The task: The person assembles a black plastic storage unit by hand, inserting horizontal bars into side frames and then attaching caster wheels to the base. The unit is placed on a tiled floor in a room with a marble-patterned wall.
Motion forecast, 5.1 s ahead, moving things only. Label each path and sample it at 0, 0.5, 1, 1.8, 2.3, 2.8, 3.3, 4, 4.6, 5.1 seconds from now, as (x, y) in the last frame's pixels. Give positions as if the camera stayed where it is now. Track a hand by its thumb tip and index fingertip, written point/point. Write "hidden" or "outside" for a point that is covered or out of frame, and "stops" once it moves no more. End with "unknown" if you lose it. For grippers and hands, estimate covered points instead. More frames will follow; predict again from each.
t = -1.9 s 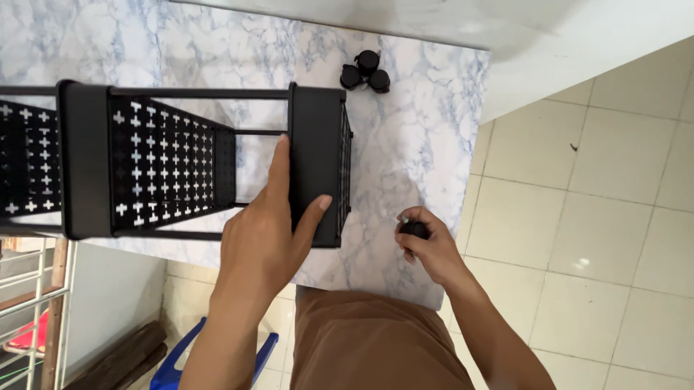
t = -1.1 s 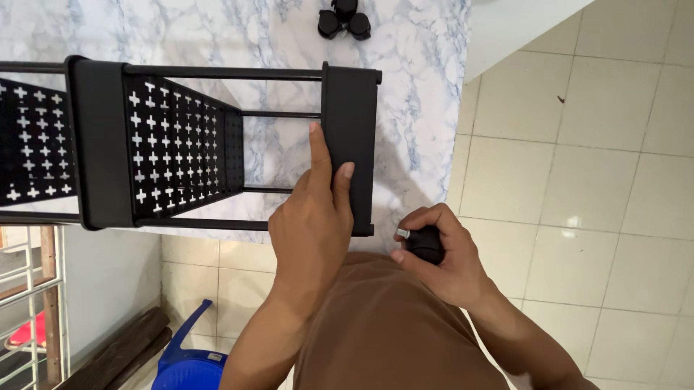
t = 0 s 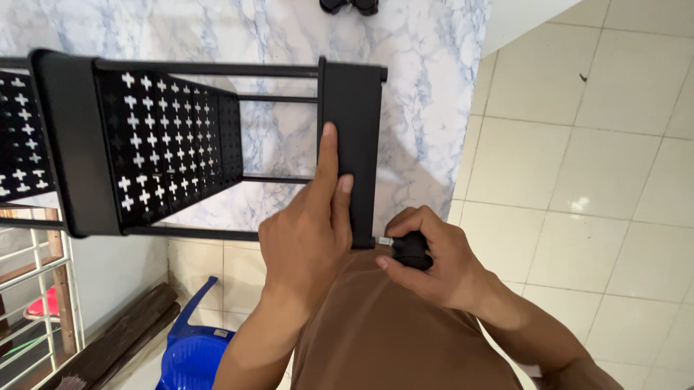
black plastic tiered storage rack: (195, 149) (169, 207) (173, 211) (197, 181) (198, 175) (192, 169) (179, 207) (174, 206) (173, 193) (185, 182)
black caster wheel: (411, 249) (419, 227) (400, 213) (399, 214) (398, 216) (400, 208) (397, 205) (393, 207) (391, 213) (390, 213)
left hand: (346, 180)/(327, 131) (316, 267)/(279, 211) (344, 164)/(323, 174) (350, 167)/(330, 188) (354, 173)/(329, 194) (357, 166)/(343, 129) (110, 146)/(116, 149) (121, 136)/(141, 151) (337, 173)/(311, 183) (333, 174)/(310, 195)
right hand: (383, 261)/(399, 235) (394, 238)/(408, 209) (377, 222)/(387, 194) (376, 224)/(388, 192) (376, 222)/(386, 191) (378, 212)/(389, 185) (370, 215)/(386, 180) (361, 224)/(378, 185) (368, 235)/(377, 184) (367, 232)/(378, 186)

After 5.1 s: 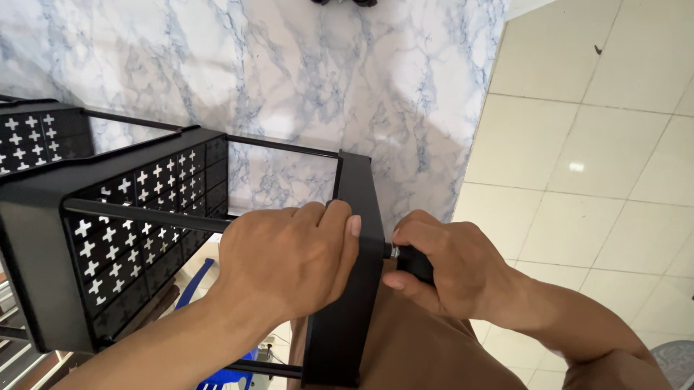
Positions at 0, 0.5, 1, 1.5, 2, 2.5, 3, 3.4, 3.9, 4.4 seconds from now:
black plastic tiered storage rack: (179, 238) (181, 236) (180, 234) (180, 237) (183, 236) (180, 246) (176, 256) (169, 258) (168, 259) (161, 273)
black caster wheel: (415, 262) (413, 250) (406, 257) (406, 260) (416, 262) (427, 284) (435, 282) (437, 298) (460, 285) (420, 183)
left hand: (353, 220)/(325, 245) (353, 219)/(325, 243) (355, 220)/(325, 245) (354, 222)/(325, 245) (352, 216)/(322, 245) (353, 218)/(323, 245) (351, 219)/(322, 246) (354, 224)/(325, 249) (351, 220)/(322, 247) (350, 257)/(334, 219)
right hand: (386, 279)/(403, 232) (394, 268)/(403, 227) (385, 280)/(402, 231) (383, 283)/(401, 235) (390, 271)/(396, 236) (391, 266)/(400, 248) (400, 261)/(394, 248) (398, 265)/(391, 246) (415, 253)/(409, 244) (401, 189)/(405, 153)

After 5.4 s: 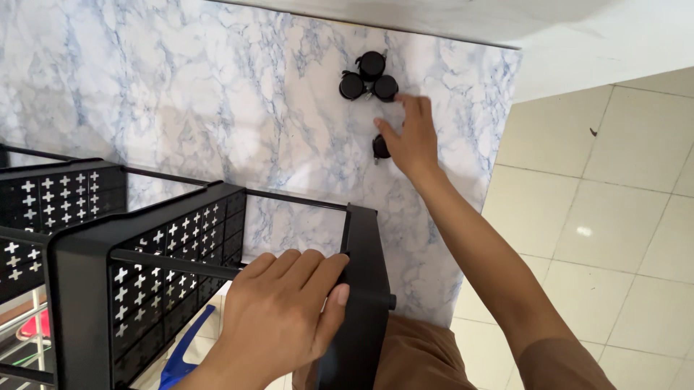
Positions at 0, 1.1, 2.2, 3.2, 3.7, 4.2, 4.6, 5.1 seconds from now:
black plastic tiered storage rack: (193, 276) (214, 286) (219, 279) (210, 278) (211, 280) (216, 284) (212, 299) (190, 322)
black caster wheel: (385, 89) (441, 300) (423, 299) (421, 295) (416, 296) (420, 299) (423, 304) (421, 311)
left hand: (341, 283)/(339, 260) (356, 257)/(344, 265) (365, 257)/(343, 278) (367, 258)/(343, 279) (365, 259)/(341, 280) (364, 257)/(340, 278) (369, 258)/(341, 277) (377, 347)/(356, 278)
right hand: (379, 123)/(398, 99) (398, 314)/(413, 273) (400, 315)/(413, 274) (402, 312)/(411, 286) (395, 315)/(406, 279) (393, 313)/(403, 284) (393, 315)/(403, 269) (405, 311)/(416, 274)

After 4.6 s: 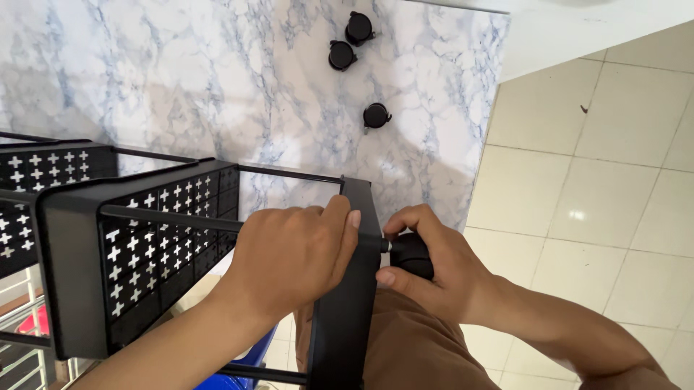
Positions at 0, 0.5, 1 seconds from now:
black plastic tiered storage rack: (190, 258) (165, 279) (163, 287)
left hand: (355, 214)/(328, 235) (366, 302)/(341, 231) (373, 296)/(346, 225)
right hand: (383, 276)/(392, 231) (396, 272)/(405, 229) (400, 291)/(404, 222)

